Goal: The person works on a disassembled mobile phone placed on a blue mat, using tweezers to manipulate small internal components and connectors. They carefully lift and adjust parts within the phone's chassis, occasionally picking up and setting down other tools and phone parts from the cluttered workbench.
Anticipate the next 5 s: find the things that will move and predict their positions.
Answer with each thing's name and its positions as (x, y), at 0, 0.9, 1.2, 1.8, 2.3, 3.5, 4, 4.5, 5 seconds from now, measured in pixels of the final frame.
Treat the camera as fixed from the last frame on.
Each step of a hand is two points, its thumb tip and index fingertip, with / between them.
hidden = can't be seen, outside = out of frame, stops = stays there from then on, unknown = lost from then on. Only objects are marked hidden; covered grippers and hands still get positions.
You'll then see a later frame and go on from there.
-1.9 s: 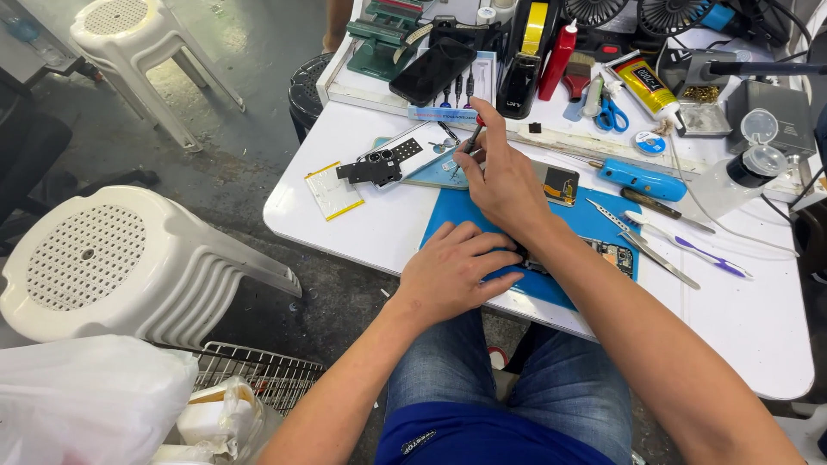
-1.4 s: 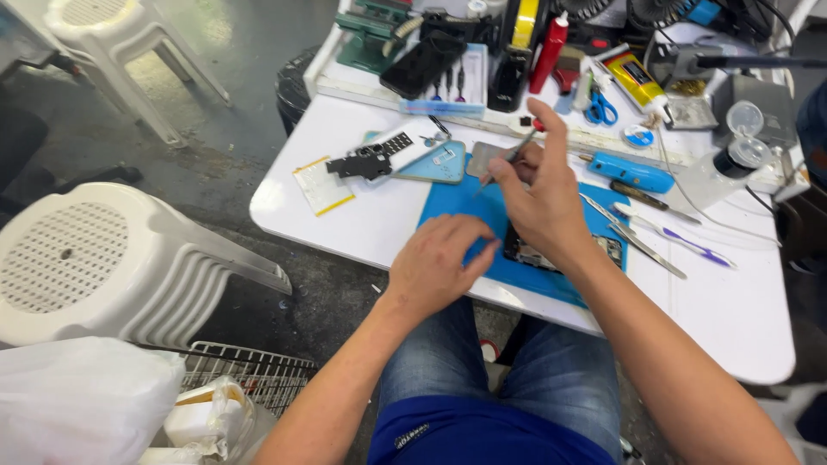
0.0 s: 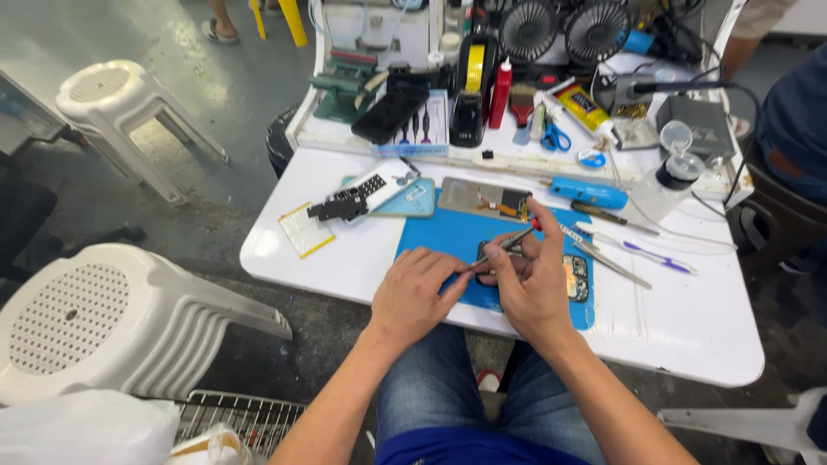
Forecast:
precision screwdriver with red cap: (504, 245) (516, 257) (495, 264) (489, 262) (486, 263) (434, 183) (502, 227) stops
right hand: (491, 250)/(535, 201) (506, 265)/(533, 218) (493, 270)/(496, 231) (491, 253)/(482, 225) (485, 252)/(474, 228) (429, 193)/(441, 137) (490, 232)/(532, 184) (492, 237)/(536, 188) (488, 239)/(532, 189)

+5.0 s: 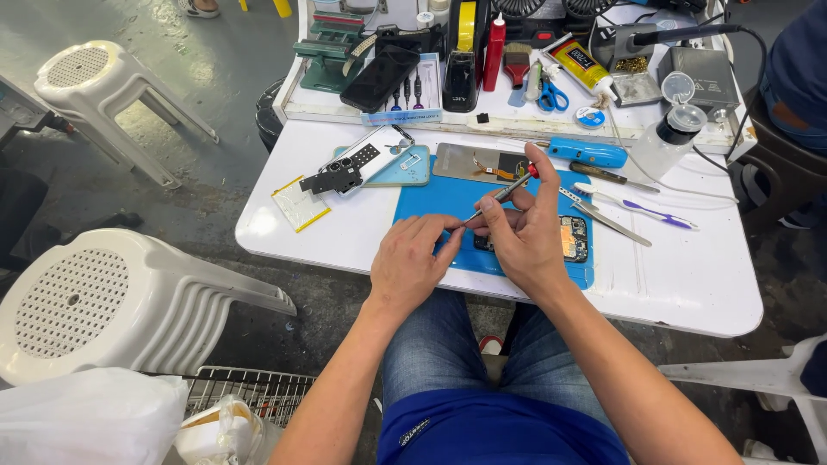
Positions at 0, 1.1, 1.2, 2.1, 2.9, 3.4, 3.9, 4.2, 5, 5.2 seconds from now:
precision screwdriver with red cap: (500, 196) (503, 203) (499, 206) hidden hidden hidden hidden hidden (400, 142) (417, 141)
left hand: (462, 231)/(459, 226) (476, 248)/(469, 239) (476, 249)/(469, 238) (471, 260)/(470, 240) (475, 254)/(474, 240) (455, 321)/(450, 310) (500, 382)/(499, 373) (461, 261)/(460, 247) (446, 248)/(442, 238) (417, 222)/(410, 211)
right hand: (486, 203)/(530, 149) (490, 214)/(512, 160) (487, 217)/(502, 163) (484, 206)/(481, 178) (477, 219)/(480, 177) (482, 296)/(521, 269) (532, 344)/(525, 312) (460, 202)/(473, 177) (396, 155)/(398, 103) (409, 154)/(421, 97)

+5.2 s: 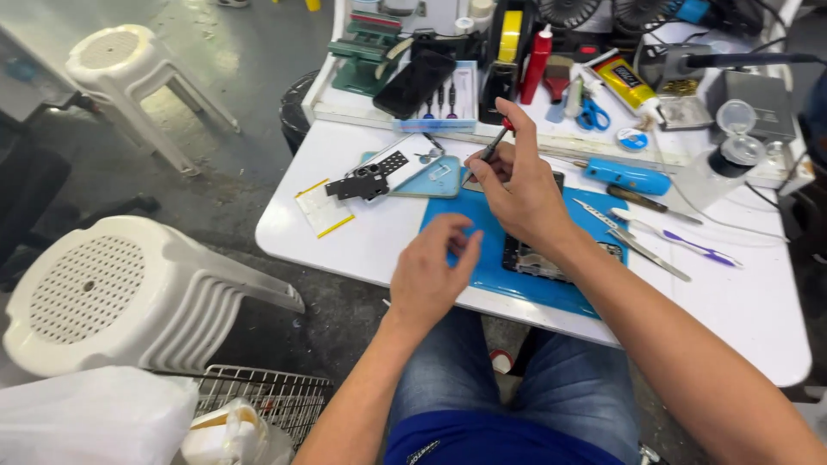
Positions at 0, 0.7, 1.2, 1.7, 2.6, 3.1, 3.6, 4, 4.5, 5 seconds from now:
precision screwdriver with red cap: (488, 151) (532, 204) (535, 204) (567, 202) (561, 200) (537, 209) (540, 206) (543, 211) (520, 176) (454, 159)
left hand: (478, 238)/(471, 225) (491, 240)/(491, 233) (494, 238)/(490, 235) (519, 268)/(510, 244) (514, 268)/(511, 245) (514, 269)/(507, 245) (516, 270)/(506, 240) (517, 273)/(514, 250) (511, 272)/(506, 254) (505, 274)/(499, 256)
right hand: (478, 164)/(499, 103) (522, 213)/(565, 154) (519, 214)/(562, 159) (551, 212)/(591, 158) (548, 208)/(583, 155) (543, 195)/(530, 165) (541, 193)/(541, 163) (546, 198)/(540, 170) (503, 191)/(531, 128) (447, 175)/(458, 115)

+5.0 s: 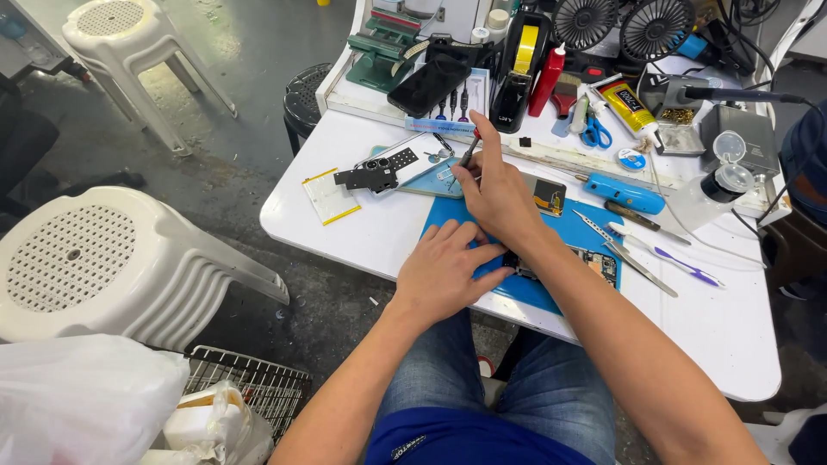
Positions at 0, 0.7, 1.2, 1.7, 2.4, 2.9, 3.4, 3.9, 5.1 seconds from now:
precision screwdriver with red cap: (467, 155) (534, 203) (541, 206) (552, 209) (541, 219) (531, 220) (532, 218) (524, 176) (538, 204)
left hand: (506, 271)/(500, 254) (490, 241)/(485, 231) (491, 238)/(489, 234) (500, 248)/(493, 233) (512, 269)/(506, 250) (511, 268)/(506, 250) (511, 269)/(504, 248) (509, 270)/(504, 252) (488, 239)/(487, 233)
right hand: (458, 171)/(475, 113) (523, 207)/(571, 159) (525, 212)/(580, 161) (530, 219)/(583, 163) (533, 229)/(545, 181) (529, 216)/(521, 185) (535, 212)/(536, 180) (510, 188)/(542, 131) (528, 208)/(572, 159)

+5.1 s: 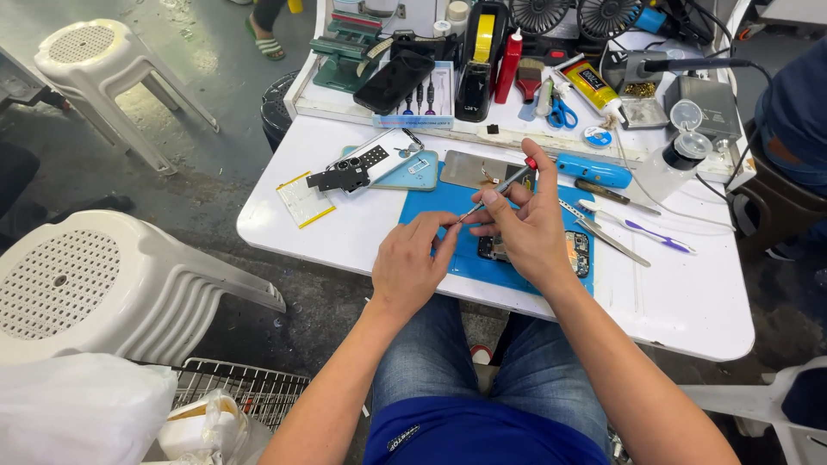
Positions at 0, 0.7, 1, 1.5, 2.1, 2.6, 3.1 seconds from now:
precision screwdriver with red cap: (499, 190) (491, 203) (522, 203) (521, 204) (502, 206) (503, 206) (627, 151)
left hand: (456, 229)/(454, 224) (461, 231)/(457, 225) (480, 249)/(473, 235) (481, 256)/(477, 241) (482, 261)/(476, 241) (482, 259)/(476, 241) (483, 261)/(481, 236)
right hand: (489, 195)/(528, 144) (478, 212)/(518, 158) (509, 215)/(537, 163) (511, 215)/(534, 165) (499, 201)/(494, 167) (507, 199)/(504, 162) (609, 165)/(631, 129)

